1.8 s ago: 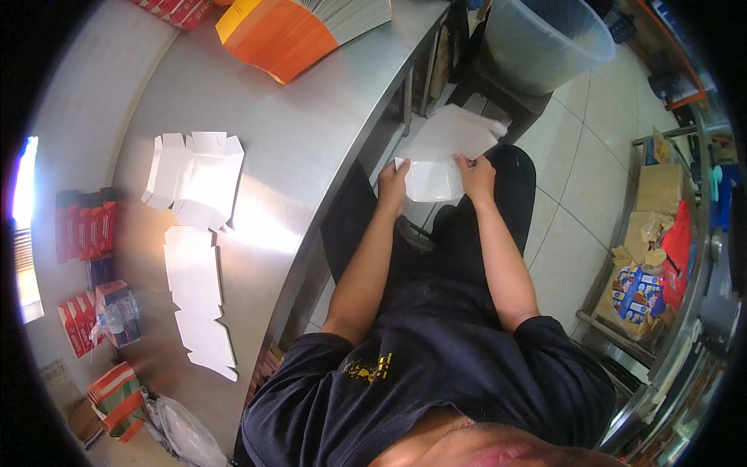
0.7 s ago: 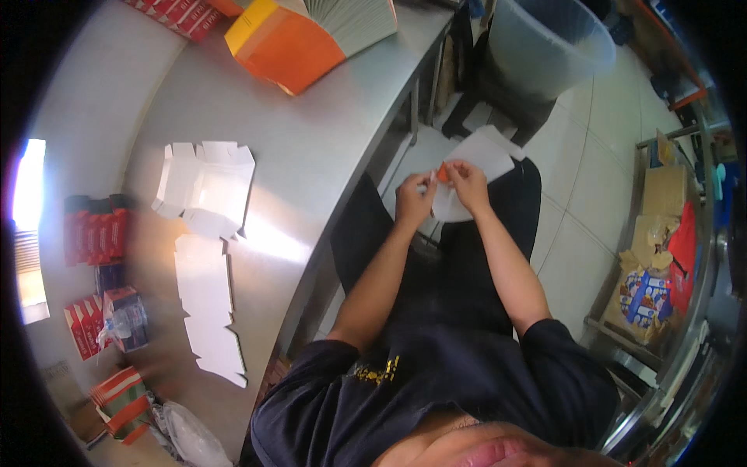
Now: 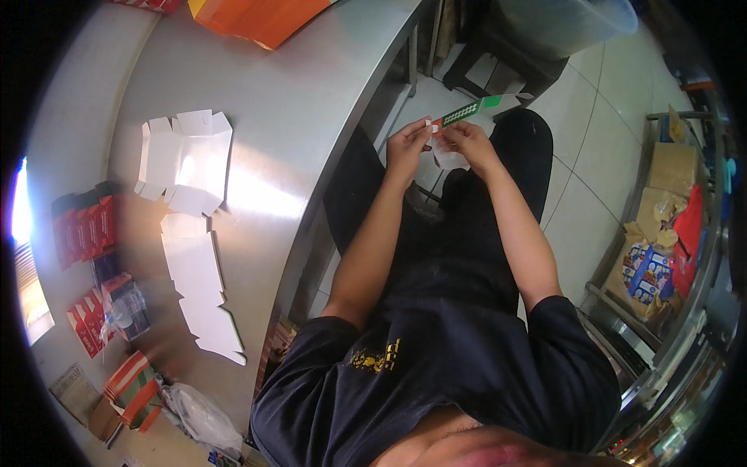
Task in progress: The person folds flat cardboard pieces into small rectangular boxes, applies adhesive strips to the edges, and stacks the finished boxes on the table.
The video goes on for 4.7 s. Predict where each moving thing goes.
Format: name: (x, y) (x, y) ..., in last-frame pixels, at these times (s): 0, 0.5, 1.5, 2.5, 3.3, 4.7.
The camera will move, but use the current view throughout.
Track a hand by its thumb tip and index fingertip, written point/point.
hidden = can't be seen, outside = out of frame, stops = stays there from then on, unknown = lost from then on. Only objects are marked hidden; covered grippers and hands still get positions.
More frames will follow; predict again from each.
orange, yellow and green folded cardboard box: (458, 126) (455, 129) (430, 132) (426, 132) (428, 133) (442, 153)
left hand: (429, 127)/(429, 119) (440, 135)/(432, 120) (419, 137)/(398, 126) (435, 128)/(435, 124) (428, 131)/(428, 128) (409, 121)/(405, 106)
right hand: (443, 130)/(439, 130) (441, 135)/(437, 133) (459, 119)/(468, 93) (449, 121)/(448, 119) (442, 133)/(441, 128) (457, 124)/(464, 117)

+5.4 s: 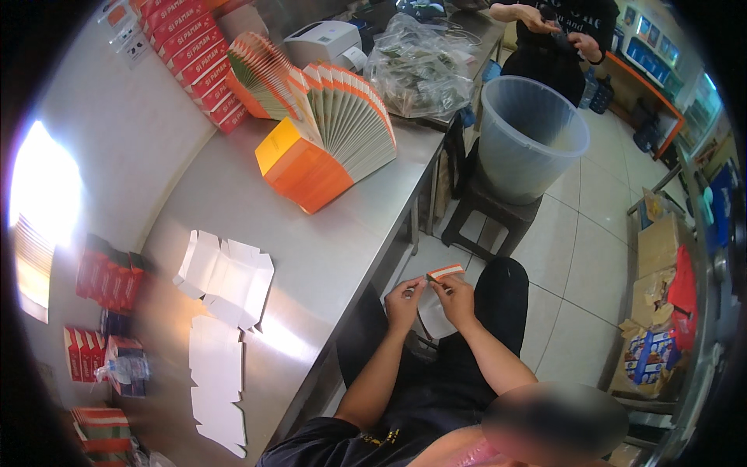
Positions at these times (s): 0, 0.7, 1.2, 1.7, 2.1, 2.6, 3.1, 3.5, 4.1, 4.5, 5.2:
orange, yellow and green folded cardboard box: (437, 304) (436, 299) (435, 301) (435, 299) (434, 307) (435, 309) (435, 309) (436, 309) (435, 308) (437, 302) (416, 286)
left hand: (424, 284)/(421, 279) (421, 283)/(419, 278) (424, 285)/(421, 278) (425, 284)/(419, 277) (426, 288)/(413, 281) (425, 286)/(417, 280) (425, 287)/(418, 280) (429, 286)/(424, 278) (427, 286)/(422, 282) (431, 287)/(425, 283) (395, 277)/(388, 274)
right hand: (433, 284)/(436, 279) (430, 286)/(427, 284) (431, 285)/(431, 285) (430, 286)/(428, 283) (429, 291)/(422, 286) (428, 288)/(423, 284) (428, 287)/(423, 284) (431, 285)/(428, 282) (430, 285)/(427, 281) (431, 284)/(428, 281) (448, 273)/(452, 260)

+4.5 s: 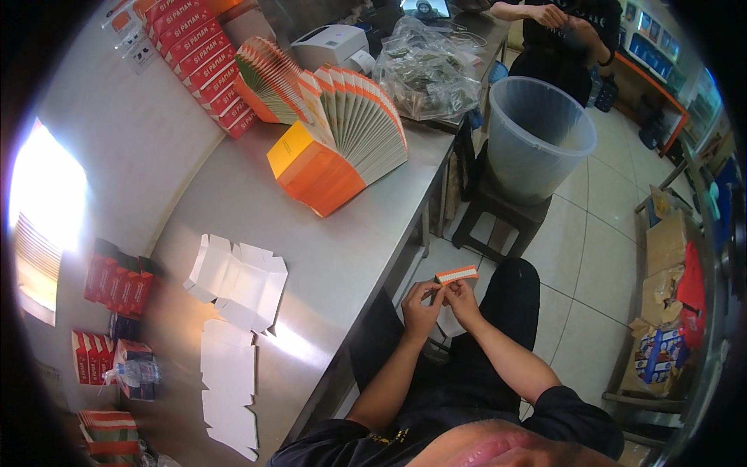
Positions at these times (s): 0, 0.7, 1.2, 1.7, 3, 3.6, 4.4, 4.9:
orange, yellow and green folded cardboard box: (449, 304) (428, 287) (440, 311) (439, 317) (444, 323) (442, 309) (433, 302) (433, 294)
left hand: (443, 289)/(437, 285) (407, 279)/(400, 276) (416, 278)/(411, 273) (422, 279)/(414, 271) (436, 286)/(441, 295) (429, 284)/(438, 299) (412, 277)/(417, 281) (435, 286)/(414, 271)
right hand: (443, 286)/(440, 283) (459, 274)/(464, 261) (454, 271)/(443, 274) (458, 269)/(440, 276) (458, 274)/(447, 285) (451, 273)/(443, 286) (440, 287)/(441, 297) (444, 290)/(444, 285)

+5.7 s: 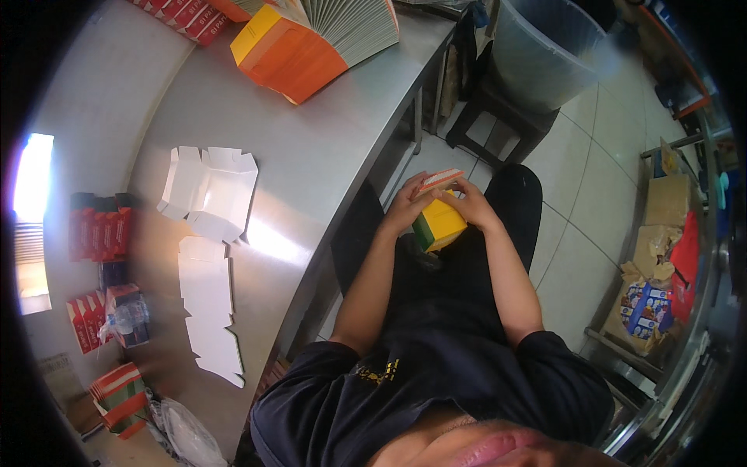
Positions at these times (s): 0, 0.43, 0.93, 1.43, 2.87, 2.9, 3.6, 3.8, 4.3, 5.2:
orange, yellow and green folded cardboard box: (439, 215) (428, 198) (408, 200) (203, 89) (250, 33) (249, 31) (247, 28) (240, 42) (224, 40) (265, 13)
left hand: (437, 195)/(426, 171) (450, 209)/(400, 169) (428, 225)/(402, 180) (215, 96)/(149, 73) (259, 16)/(222, 9) (259, 14)/(222, 6) (257, 9)/outside (242, 27)/(221, 22) (241, 26)/(220, 16) (292, 5)/outside
right hand: (438, 193)/(446, 179) (437, 189)/(449, 188) (485, 157)/(463, 166) (451, 162)/(435, 175) (423, 184)/(415, 198) (423, 184)/(415, 198) (416, 188)/(411, 199) (414, 189)/(409, 200) (416, 188)/(412, 199) (410, 194)/(410, 204)

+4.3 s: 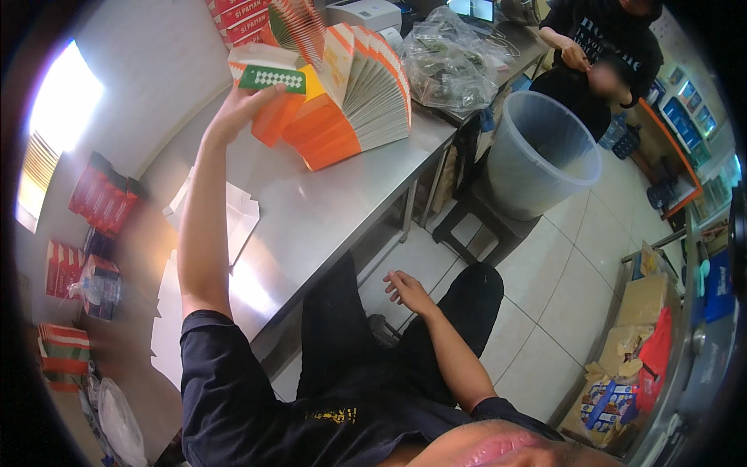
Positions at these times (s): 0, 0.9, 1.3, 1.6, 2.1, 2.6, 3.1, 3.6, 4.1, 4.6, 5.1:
orange, yellow and green folded cardboard box: (268, 91) (307, 79) (322, 87) (323, 90) (332, 98) (325, 89) (310, 117) (310, 117) hidden hidden hidden
creased cardboard box blank, white inside and yellow-orange outside: (229, 215) (229, 215) (229, 215) (229, 215) (229, 215) (229, 215) (211, 212) (210, 209) (436, 300) (400, 265) (400, 267)
left hand: (285, 88)/(272, 67) (329, 82)/(308, 50) (350, 96)/(334, 73) (362, 97)/(332, 65) (376, 111)/(342, 68) (345, 89)/(317, 75) (250, 246)/(229, 212) (227, 220)/(224, 219) (430, 303)/(431, 292) (380, 251)/(381, 250) (384, 250)/(379, 241)
right hand: (392, 271)/(386, 281) (385, 276)/(384, 285) (383, 280)/(383, 288) (379, 284)/(382, 292) (378, 288)/(382, 295) (388, 282)/(391, 288) (383, 292)/(389, 295) (389, 291)/(394, 292) (469, 277)/(455, 264) (404, 282)/(406, 265) (397, 278)/(398, 268)

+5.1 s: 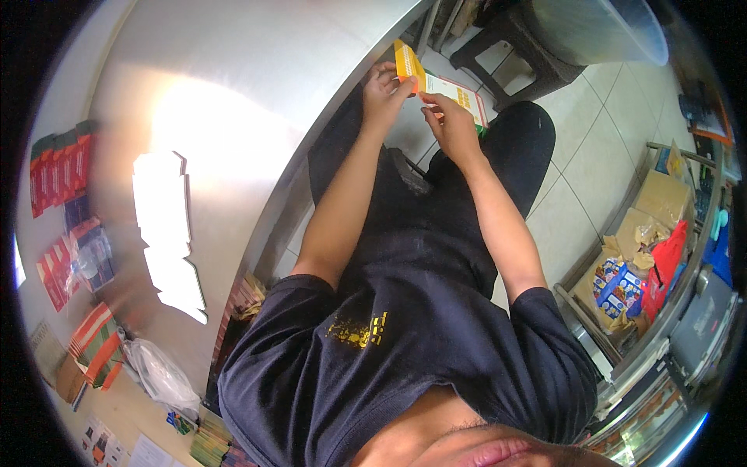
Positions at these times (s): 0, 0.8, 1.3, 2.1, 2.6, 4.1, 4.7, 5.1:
creased cardboard box blank, white inside and yellow-orange outside: (434, 93) (419, 110) (420, 104) (417, 120) (423, 113) (438, 108) (443, 106) (463, 56)
left hand: (406, 73)/(397, 64) (411, 78)/(409, 71) (421, 87)/(420, 82) (423, 89)/(425, 89) (419, 90)/(412, 83) (425, 87)/(423, 80) (420, 94)/(418, 82) (424, 106)/(419, 94)
right hand: (426, 108)/(425, 95) (435, 93)/(438, 86) (437, 90)/(436, 87) (436, 92)/(434, 91) (445, 90)/(450, 92) (436, 90)/(434, 85) (425, 96)/(428, 93) (435, 89)/(431, 95)

